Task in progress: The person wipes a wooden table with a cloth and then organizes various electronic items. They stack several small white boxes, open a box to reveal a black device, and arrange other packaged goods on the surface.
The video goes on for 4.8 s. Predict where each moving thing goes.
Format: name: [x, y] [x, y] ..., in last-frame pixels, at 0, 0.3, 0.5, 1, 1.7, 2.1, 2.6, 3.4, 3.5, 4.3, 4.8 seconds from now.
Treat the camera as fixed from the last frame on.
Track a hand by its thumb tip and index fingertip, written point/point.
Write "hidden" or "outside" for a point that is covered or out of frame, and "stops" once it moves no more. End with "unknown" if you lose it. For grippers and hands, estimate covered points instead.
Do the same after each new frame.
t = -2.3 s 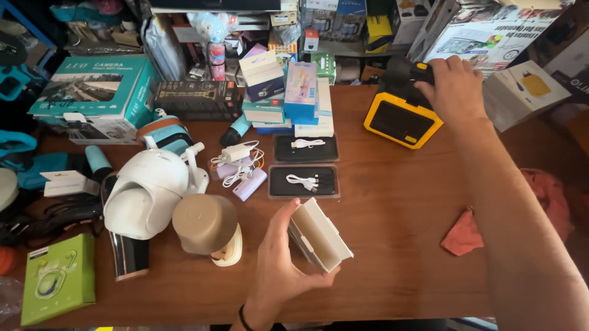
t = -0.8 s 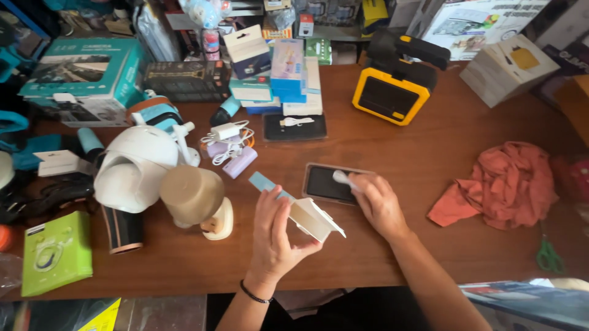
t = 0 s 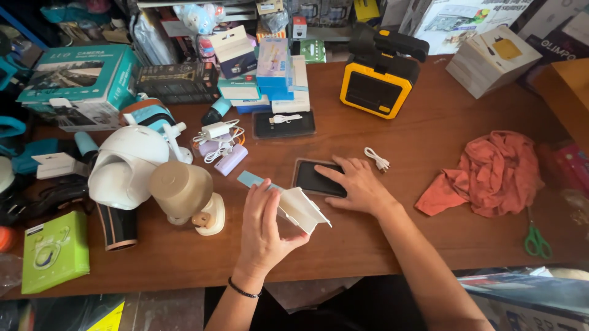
white and light-blue product box: [290, 204] [285, 204] [287, 202] [280, 184] [282, 181] [283, 181] [292, 182] [290, 188] [290, 189] [282, 197] [276, 192]
black power bank in clear plastic tray: [325, 178] [327, 184] [341, 189] [368, 234] [362, 220] [359, 222] [350, 227] [345, 228] [345, 227] [342, 219] [332, 215]
left hand: [309, 221]/[276, 193] [305, 219]/[274, 190] [306, 217]/[278, 187] [309, 208]/[302, 166] [302, 213]/[314, 187] [306, 213]/[310, 190] [320, 207]/[317, 201] [309, 225]/[333, 201] [308, 226]/[332, 202] [306, 231]/[327, 198] [327, 236]/[332, 223]
right hand: [328, 200]/[318, 168] [330, 205]/[324, 176] [343, 213]/[338, 178] [385, 237]/[357, 223] [376, 213]/[349, 220] [371, 217]/[346, 223] [354, 220]/[338, 208] [347, 212]/[329, 229] [349, 210]/[329, 229] [364, 223]/[361, 217] [350, 217]/[350, 210]

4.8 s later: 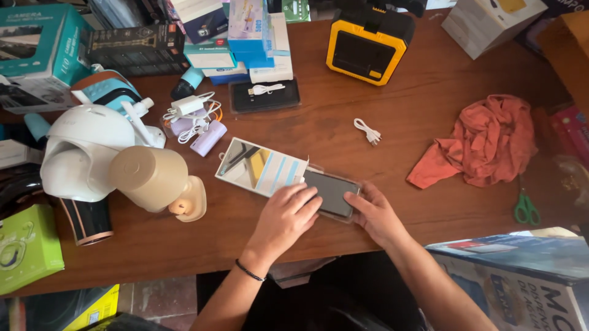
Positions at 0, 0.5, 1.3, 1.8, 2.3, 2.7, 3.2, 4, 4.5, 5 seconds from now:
short coiled white USB cable: [367, 131] [367, 131] [366, 133] [325, 178] [325, 174] [327, 174] [329, 177] [333, 177] [330, 177] [327, 175]
left hand: [319, 213]/[323, 199] [318, 207]/[322, 202] [317, 209]/[315, 205] [317, 209]/[318, 205] [317, 209]/[319, 204] [319, 209]/[318, 205] [319, 211]/[317, 207] [318, 197]/[330, 178] stops
right hand: [342, 192]/[342, 184] [351, 194]/[358, 177] [367, 145]/[370, 135] [336, 187]/[332, 173] [337, 182]/[335, 180] [339, 186]/[335, 181] [336, 240]/[334, 185] [345, 189]/[349, 167] [347, 187]/[343, 182] [329, 235]/[340, 180]

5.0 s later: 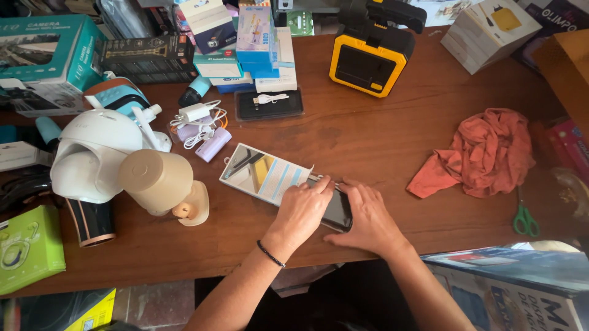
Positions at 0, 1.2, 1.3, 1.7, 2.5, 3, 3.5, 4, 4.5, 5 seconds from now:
white and light-blue product box: [265, 175] [269, 182] [272, 183] [283, 186] [284, 195] [287, 196] [288, 197] [299, 202] [315, 196] [324, 188]
black power bank in clear plastic tray: [324, 204] [320, 203] [322, 203] [330, 201] [339, 205] [339, 206] [338, 205] [338, 205] [331, 195] [328, 190]
left hand: [319, 201]/[332, 187] [290, 221]/[310, 170] [294, 223]/[314, 171] [307, 223]/[321, 165] [314, 230]/[328, 193] [315, 230]/[326, 192] [313, 232]/[328, 192] [322, 235]/[338, 190] [333, 233]/[324, 183] [344, 220]/[318, 173]
right hand: [329, 241]/[340, 187] [333, 232]/[337, 186] [333, 233]/[336, 186] [329, 226]/[326, 175] [334, 230]/[334, 173] [334, 231]/[331, 171] [331, 236]/[338, 168] [337, 237]/[350, 164] [341, 231]/[337, 188] [333, 231]/[330, 186]

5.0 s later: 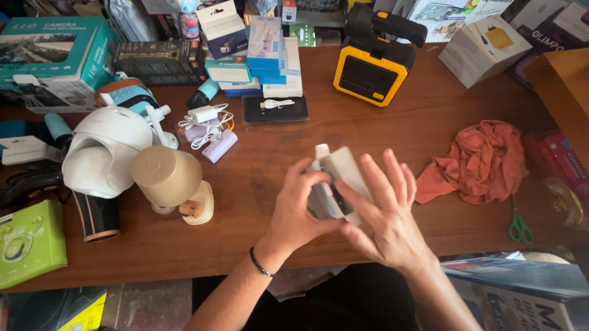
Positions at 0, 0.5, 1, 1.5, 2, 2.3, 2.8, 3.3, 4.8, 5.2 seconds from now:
white and light-blue product box: [331, 189] [327, 190] [323, 192] [324, 195] [321, 196] stops
left hand: [349, 221]/[326, 175] [349, 218]/[315, 184] [347, 215]/[283, 164] [336, 212]/[308, 177] [329, 203]/[313, 181] [320, 199]/[318, 191] [313, 198]/[315, 198] [309, 199]/[311, 199] [322, 202]/[320, 195] [328, 203]/[325, 200]
right hand: [340, 230]/[337, 186] [355, 207]/[354, 188] [354, 206]/[379, 199] [358, 204]/[352, 195] [357, 203]/[349, 199] [350, 203]/[346, 195] [345, 201]/[344, 200] [349, 211]/[339, 194] [354, 211]/[341, 191] [346, 214]/[333, 196]

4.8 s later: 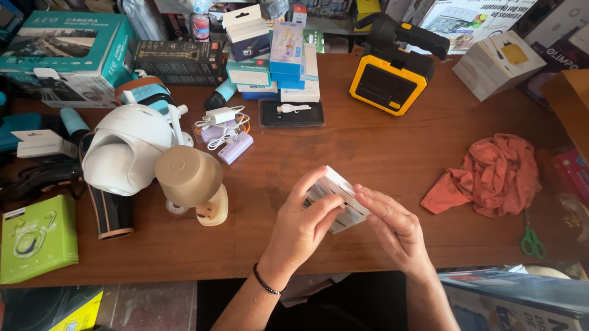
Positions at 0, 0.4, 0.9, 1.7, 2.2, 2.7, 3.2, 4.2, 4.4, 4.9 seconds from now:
left hand: [339, 206]/[339, 199] [346, 207]/[343, 204] [345, 209]/[343, 205] [342, 208]/[342, 203] [333, 202]/[326, 174] [327, 200]/[323, 187] [330, 201]/[321, 191] [329, 201]/[320, 193] [330, 203]/[321, 196] [337, 203]/[323, 195]
right hand: [371, 217]/[358, 196] [364, 219]/[352, 200] [364, 224]/[358, 210] [359, 227]/[354, 214] [368, 213]/[363, 197] [361, 215]/[356, 204] [350, 205]/[348, 201] [347, 202]/[346, 204] [346, 202]/[359, 201] [348, 205]/[350, 192]

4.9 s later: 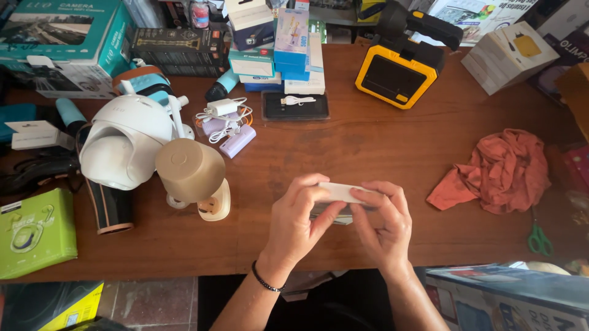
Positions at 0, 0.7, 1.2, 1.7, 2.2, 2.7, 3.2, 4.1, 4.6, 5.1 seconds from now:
white and light-blue product box: [341, 200] [339, 204] [323, 196] [332, 208] [337, 210] [345, 182] [418, 156] [503, 115] [510, 116] [508, 107]
left hand: [343, 202]/[329, 193] [326, 226]/[294, 188] [288, 213]/[288, 192] [295, 198]/[296, 195] [314, 209]/[308, 204] [313, 178]/[318, 177] [409, 166]/[400, 163] [511, 111]/[484, 114] [499, 135]/[504, 126] [484, 136]/[489, 130]
right hand: [354, 204]/[356, 190] [358, 221]/[363, 209] [392, 230]/[411, 178] [399, 202]/[397, 174] [395, 187]/[384, 208] [392, 179]/[389, 167] [516, 130]/[527, 119] [496, 144]/[498, 156] [504, 141]/[506, 154] [490, 143]/[494, 152]

